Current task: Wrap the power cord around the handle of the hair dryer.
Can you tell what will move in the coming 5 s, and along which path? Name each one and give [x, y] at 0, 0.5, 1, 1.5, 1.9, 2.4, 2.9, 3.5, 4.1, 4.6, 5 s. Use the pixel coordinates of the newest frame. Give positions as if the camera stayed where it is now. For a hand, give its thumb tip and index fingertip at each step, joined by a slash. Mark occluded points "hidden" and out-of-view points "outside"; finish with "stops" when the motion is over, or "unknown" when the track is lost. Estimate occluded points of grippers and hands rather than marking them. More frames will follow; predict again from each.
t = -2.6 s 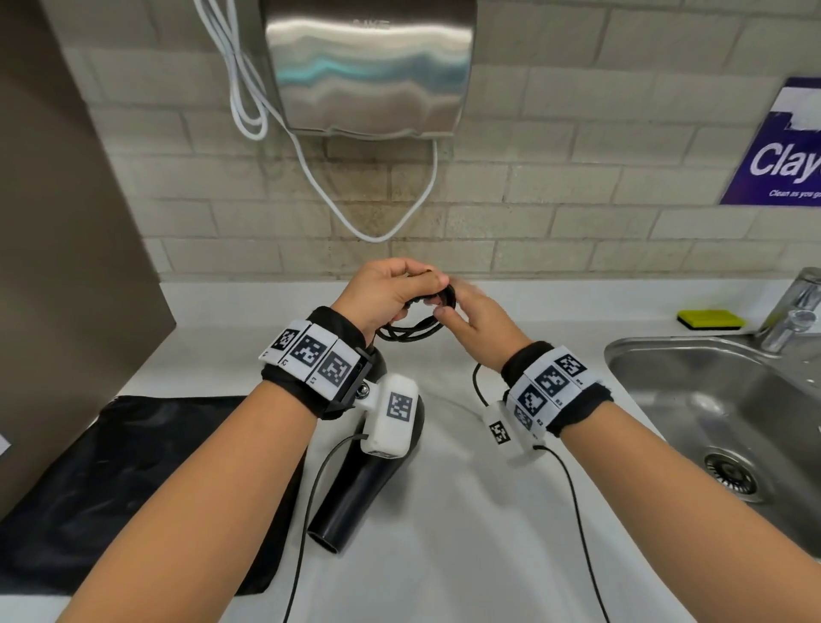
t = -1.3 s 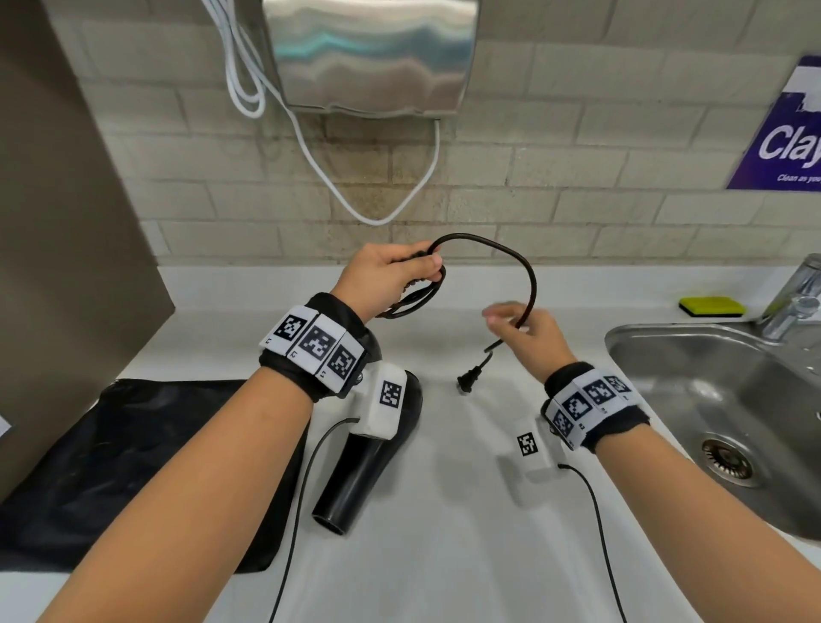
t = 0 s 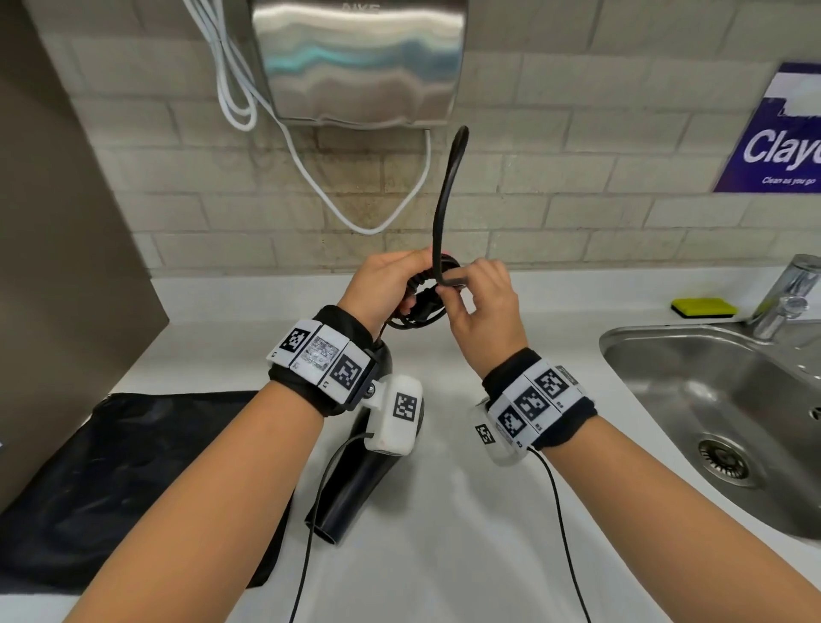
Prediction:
black hair dryer: [372, 456] [378, 450] [374, 449] [366, 452] [363, 452] [359, 453] [358, 448] [364, 442] [358, 450] [357, 444] [351, 452]
black power cord with plug: [427, 290] [426, 293] [412, 284] [412, 294] [408, 298] [399, 302] [397, 294] [404, 304] [392, 276] [382, 276] [388, 282]
left hand: [435, 245]/[450, 259] [439, 248]/[459, 265] [401, 232]/[422, 237] [418, 245]/[431, 260] [416, 243]/[429, 262] [419, 255]/[426, 273] [416, 248]/[415, 260] [434, 275]/[431, 297] [383, 233]/[396, 247] [384, 235]/[392, 246] [406, 241]/[412, 263]
right hand: [444, 283]/[444, 282] [452, 289]/[455, 273] [483, 338]/[474, 343] [473, 298]/[461, 303] [428, 260]/[425, 261] [413, 272]/[400, 288] [426, 267]/[418, 295] [437, 279]/[425, 265] [450, 354]/[445, 358] [428, 280]/[431, 276] [414, 279]/[414, 255]

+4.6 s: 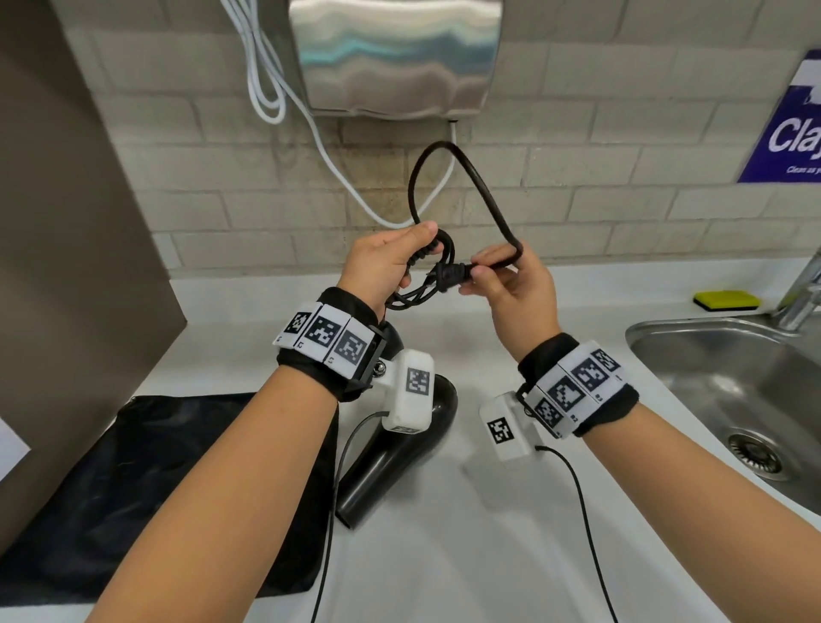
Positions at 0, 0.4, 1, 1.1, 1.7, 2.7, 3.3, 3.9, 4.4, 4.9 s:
black power cord with plug: [427, 266] [435, 271] [435, 272] [433, 273] [434, 272] [424, 281] [445, 290] [419, 268] [418, 264] [428, 266]
left hand: [431, 223]/[438, 234] [456, 227]/[463, 249] [439, 225]/[449, 246] [441, 226]/[454, 242] [437, 225]/[449, 239] [438, 233]/[452, 241] [480, 251]/[478, 262] [416, 222]/[435, 232] [419, 215]/[424, 227] [431, 210]/[441, 229]
right hand: [473, 270]/[480, 265] [458, 269]/[463, 243] [499, 328]/[495, 342] [487, 338]/[481, 353] [454, 254]/[469, 255] [455, 272]/[448, 281] [480, 228]/[473, 238] [476, 322]/[474, 330] [488, 279]/[483, 281] [442, 258]/[458, 251]

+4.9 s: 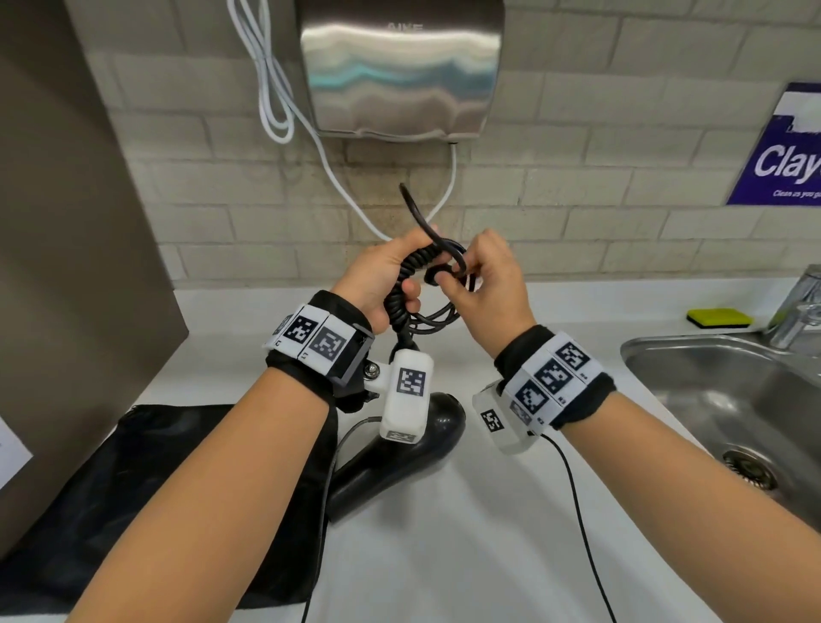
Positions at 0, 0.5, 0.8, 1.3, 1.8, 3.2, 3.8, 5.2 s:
black hair dryer: [416, 446] [417, 442] [420, 440] [423, 441] [417, 442] [424, 439] [425, 436] [427, 433]
black power cord with plug: [428, 281] [419, 280] [430, 292] [434, 294] [426, 294] [427, 275] [443, 283] [432, 301]
left hand: [432, 228]/[442, 247] [412, 226]/[428, 246] [436, 242]/[457, 241] [445, 247]/[458, 261] [434, 252]/[435, 255] [424, 235]/[440, 243] [443, 239]/[475, 228] [454, 249]/[455, 252]
right hand: [442, 274]/[458, 267] [492, 308]/[485, 324] [487, 316]/[468, 304] [450, 278]/[466, 270] [446, 273]/[426, 300] [463, 295]/[462, 278] [455, 263]/[457, 229] [426, 281]/[422, 282]

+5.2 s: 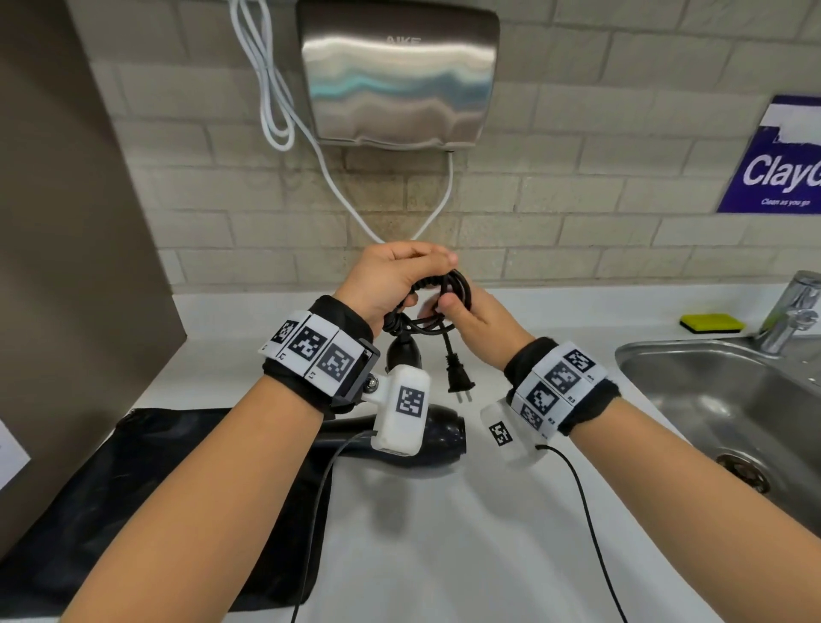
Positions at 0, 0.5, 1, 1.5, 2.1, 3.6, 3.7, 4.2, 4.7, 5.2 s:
black power cord with plug: [430, 304] [439, 303] [431, 289] [433, 285] [439, 290] [441, 293] [438, 291] [436, 293] [436, 293] [460, 288]
left hand: [451, 254]/[452, 256] [470, 268]/[477, 266] [441, 248]/[451, 241] [443, 236]/[458, 237] [457, 238]/[470, 247] [456, 248]/[464, 253] [455, 244]/[463, 249] [462, 251]/[467, 250] [462, 291]/[467, 262] [461, 328]/[438, 287]
right hand: [424, 285]/[419, 286] [504, 242]/[500, 272] [485, 282]/[473, 283] [445, 276]/[441, 268] [455, 283]/[441, 242] [464, 302]/[444, 283] [458, 309]/[443, 282] [433, 295]/[463, 261] [440, 298]/[437, 248] [480, 277]/[473, 239]

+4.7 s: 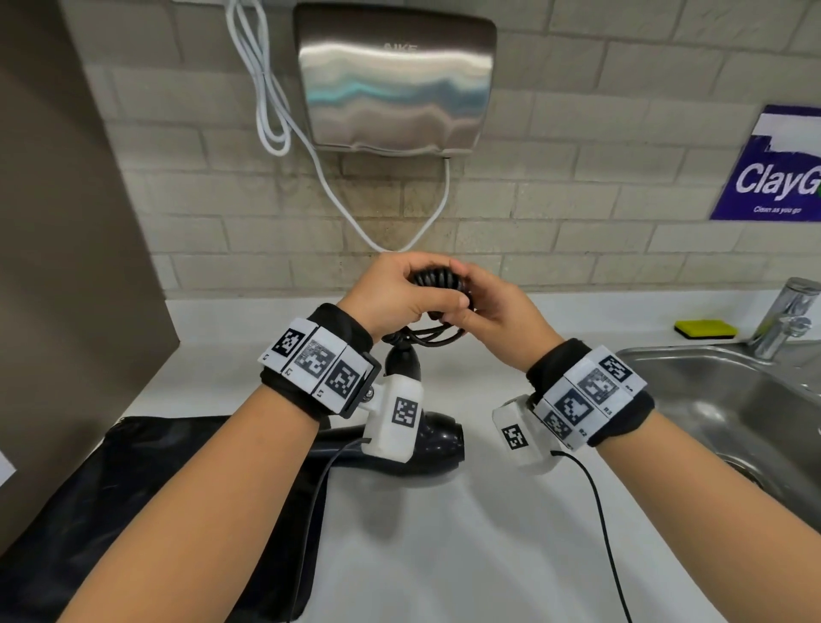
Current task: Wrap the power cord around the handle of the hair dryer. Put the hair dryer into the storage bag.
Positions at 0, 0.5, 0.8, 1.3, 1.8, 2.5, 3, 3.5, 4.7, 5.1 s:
black hair dryer: hidden [424, 437] [426, 442] [374, 387] [384, 395] [393, 408] [396, 409] [382, 407] stops
black power cord with plug: [434, 302] [456, 296] [476, 296] [531, 397] [520, 478] [514, 490] [514, 492] [543, 482] stops
black storage bag: [149, 501] [149, 501] [149, 501] [149, 501] [149, 501] [149, 501] [149, 501] [178, 491] [249, 551] [264, 541]
left hand: [459, 299]/[464, 270] [459, 336]/[435, 295] [444, 387]/[422, 351] [449, 422]/[456, 403] [442, 460]/[454, 447] [452, 474]/[460, 444] [462, 482]/[459, 446] [285, 480]/[268, 466] [215, 456]/[231, 414] [239, 418]/[247, 410]
right hand: [437, 306]/[434, 256] [478, 285]/[470, 247] [501, 291]/[502, 261] [547, 409]/[561, 426] [540, 491]/[565, 501] [538, 486]/[528, 458] [533, 493]/[525, 462] [359, 493]/[356, 474] [263, 444]/[246, 427] [264, 419]/[266, 403]

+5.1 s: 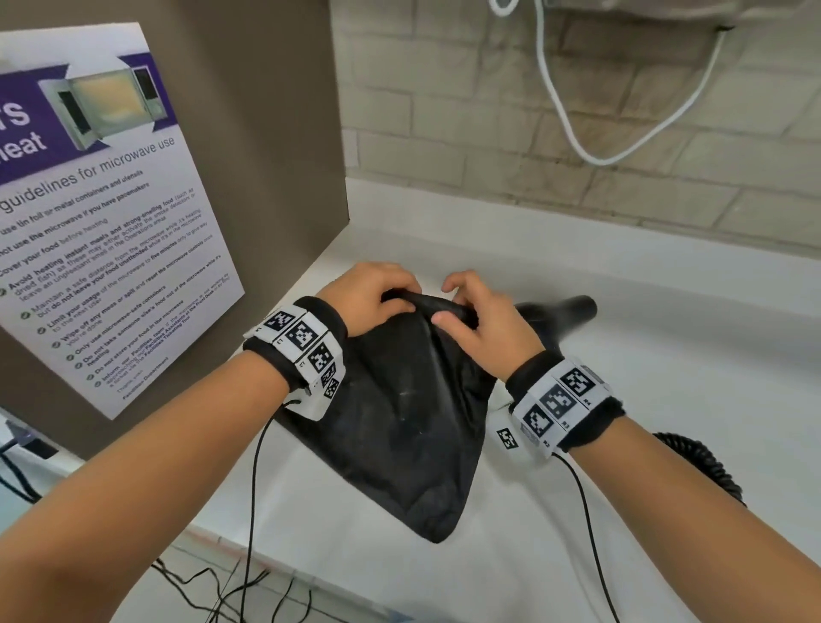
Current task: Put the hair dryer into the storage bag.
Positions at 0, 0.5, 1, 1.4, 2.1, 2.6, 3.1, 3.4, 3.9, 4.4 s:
black storage bag: [400, 409] [403, 379] [407, 366] [404, 332] [389, 344] [383, 380] [383, 386] [388, 387] [405, 363] [432, 358]
left hand: [410, 302]/[416, 297] [420, 274]/[444, 271] [366, 345]/[357, 335] [373, 357]/[358, 305] [347, 361]/[332, 312] [327, 365]/[355, 370] [330, 410]/[346, 347] [346, 414]/[354, 352] [382, 393]/[352, 360] [426, 401]/[394, 378]
right hand: [436, 310]/[439, 296] [450, 334]/[438, 342] [477, 326]/[455, 332] [456, 347]/[455, 301] [440, 353]/[436, 332] [422, 358]/[414, 346] [437, 405]/[411, 343] [425, 408]/[413, 353] [552, 404]/[569, 377] [594, 422]/[626, 402]

